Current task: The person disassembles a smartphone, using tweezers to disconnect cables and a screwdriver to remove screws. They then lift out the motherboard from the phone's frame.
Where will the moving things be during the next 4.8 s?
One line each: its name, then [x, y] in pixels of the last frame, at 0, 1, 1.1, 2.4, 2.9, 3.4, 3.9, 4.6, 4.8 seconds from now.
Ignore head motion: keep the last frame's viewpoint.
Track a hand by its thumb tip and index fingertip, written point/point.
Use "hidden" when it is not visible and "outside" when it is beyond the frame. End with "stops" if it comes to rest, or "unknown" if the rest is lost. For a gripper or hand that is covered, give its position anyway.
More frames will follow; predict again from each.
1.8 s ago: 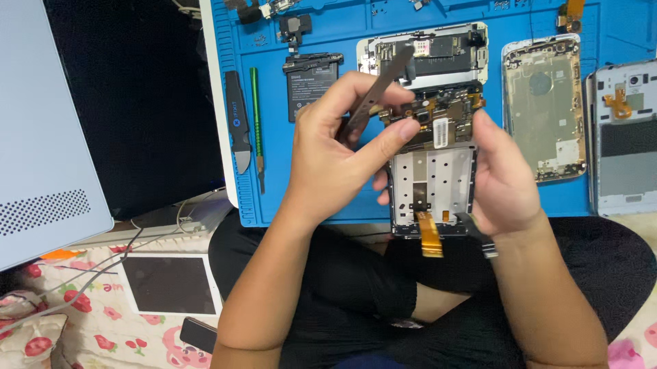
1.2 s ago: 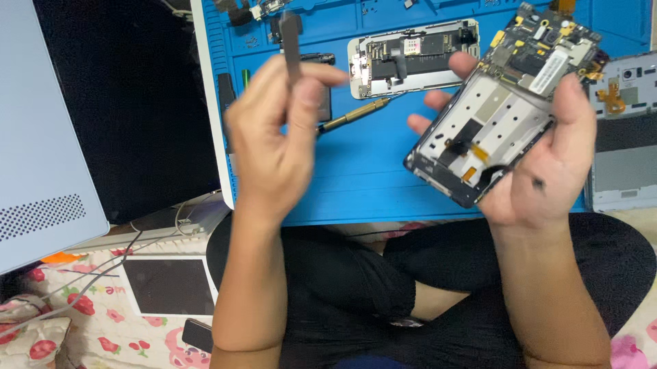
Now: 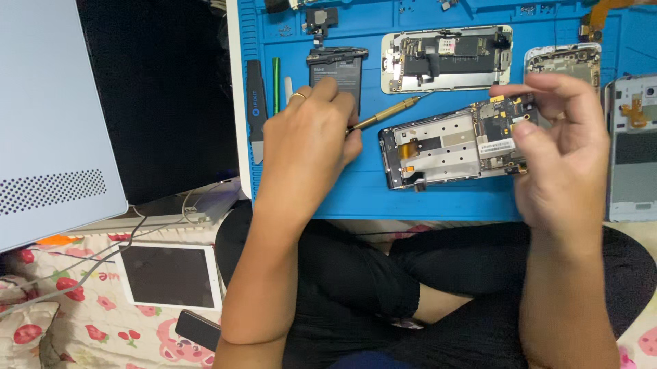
opened smartphone frame with motherboard: [462, 144] [442, 158] [442, 157] [448, 149] stops
gold screwdriver: [382, 116] [370, 78] [358, 71] hidden hidden hidden hidden hidden hidden
left hand: [352, 136]/[344, 129] [388, 89]/[381, 81] [376, 81]/[368, 74] [407, 98]/[444, 62] [419, 99]/[443, 71] [415, 96]/[454, 68] [417, 96]/[447, 62] [409, 95]/[449, 58] [410, 95]/[444, 53]
right hand: [515, 128]/[531, 89] [432, 203]/[438, 129] [428, 200]/[427, 139] [428, 186]/[436, 128] stops

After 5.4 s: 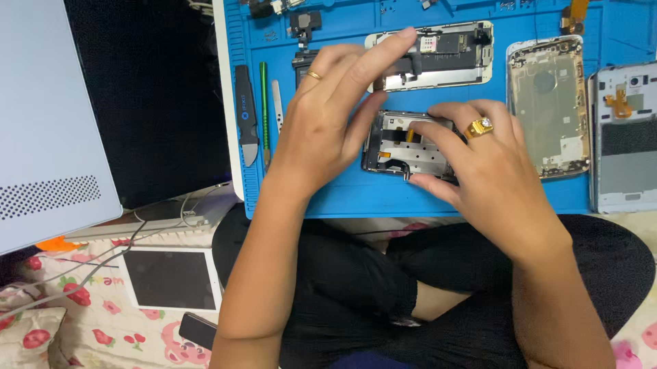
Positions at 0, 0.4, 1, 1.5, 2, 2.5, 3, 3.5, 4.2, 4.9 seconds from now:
gold screwdriver: [378, 84] [377, 79] [374, 81] [357, 31] [371, 57] [357, 61] [338, 60] [316, 59] [355, 101] hidden
left hand: [383, 92]/[399, 49] [389, 87]/[396, 45] [377, 93]/[394, 50] [374, 59]/[370, 27] [384, 94]/[380, 69] [373, 90]/[367, 62] [386, 7]/[396, 18] [338, 81]/[301, 25] [374, 126]/[348, 82] [396, 123]/[386, 100]

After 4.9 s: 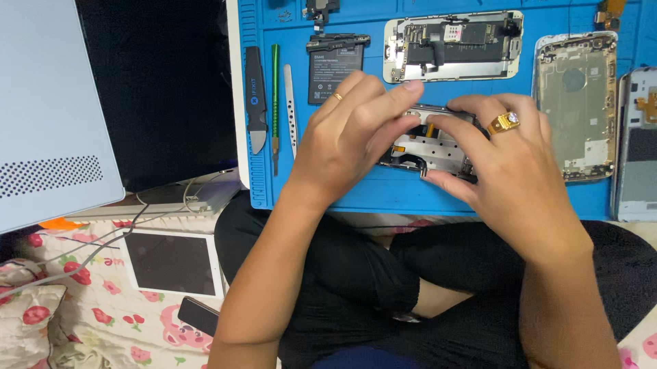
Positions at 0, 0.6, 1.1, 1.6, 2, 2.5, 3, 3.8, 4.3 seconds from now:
gold screwdriver: hidden hidden [402, 99] [386, 92] [379, 12] [362, 63] [347, 107] hidden hidden
left hand: [416, 116]/[410, 92] [402, 111]/[420, 81] [405, 113]/[416, 73] [400, 117]/[383, 65] [397, 38]/[394, 9] outside/[417, 1] [369, 131]/[332, 81] [396, 146]/[412, 128] [404, 139]/[408, 114]

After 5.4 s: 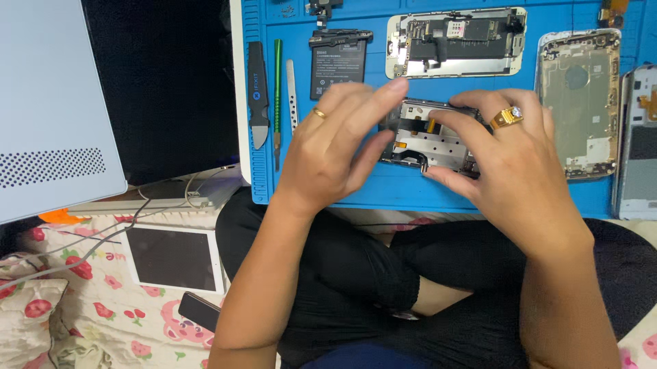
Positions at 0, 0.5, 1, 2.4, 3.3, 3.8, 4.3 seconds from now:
gold screwdriver: [388, 115] [375, 115] [363, 116] hidden [379, 131] hidden hidden
left hand: [392, 129]/[397, 95] [398, 132]/[406, 101] [385, 131]/[367, 94] unknown

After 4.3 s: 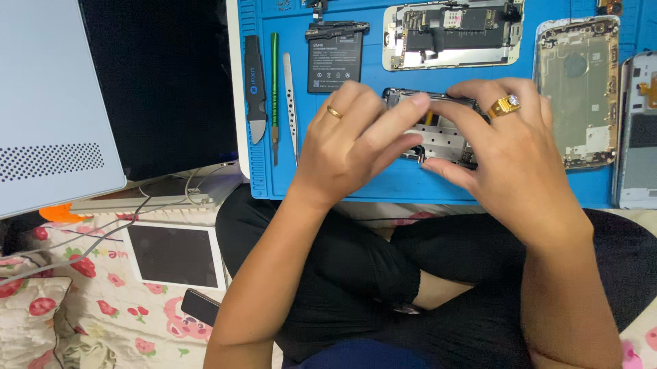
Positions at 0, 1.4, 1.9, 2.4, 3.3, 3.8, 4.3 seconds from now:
gold screwdriver: hidden hidden [360, 83] [362, 103] [364, 134] hidden hidden
left hand: [417, 132]/[418, 106] [399, 130]/[406, 99] [383, 104]/[356, 52] outside/[397, 7] [378, 147]/[363, 117] [384, 154]/[399, 133] [399, 148]/[402, 127]

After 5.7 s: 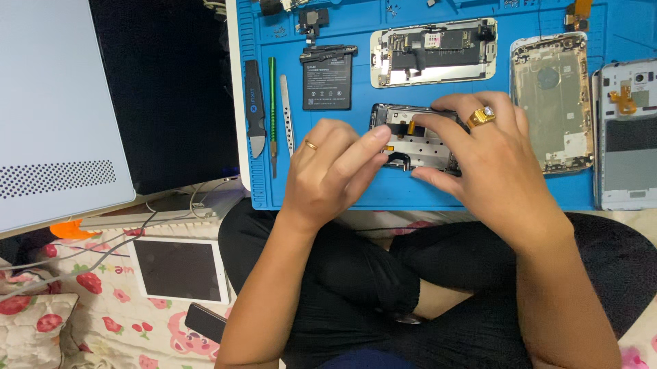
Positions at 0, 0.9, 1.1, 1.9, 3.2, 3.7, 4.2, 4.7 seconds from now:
gold screwdriver: hidden hidden [351, 150] hidden [321, 90] [301, 91] [286, 91] [293, 124]
left hand: [383, 157]/[382, 137] [372, 159]/[369, 138] [364, 158]/[348, 138] [374, 162]/[373, 142] [347, 101]/[318, 61] outside [299, 108]/[287, 96] [304, 135]/[287, 111]

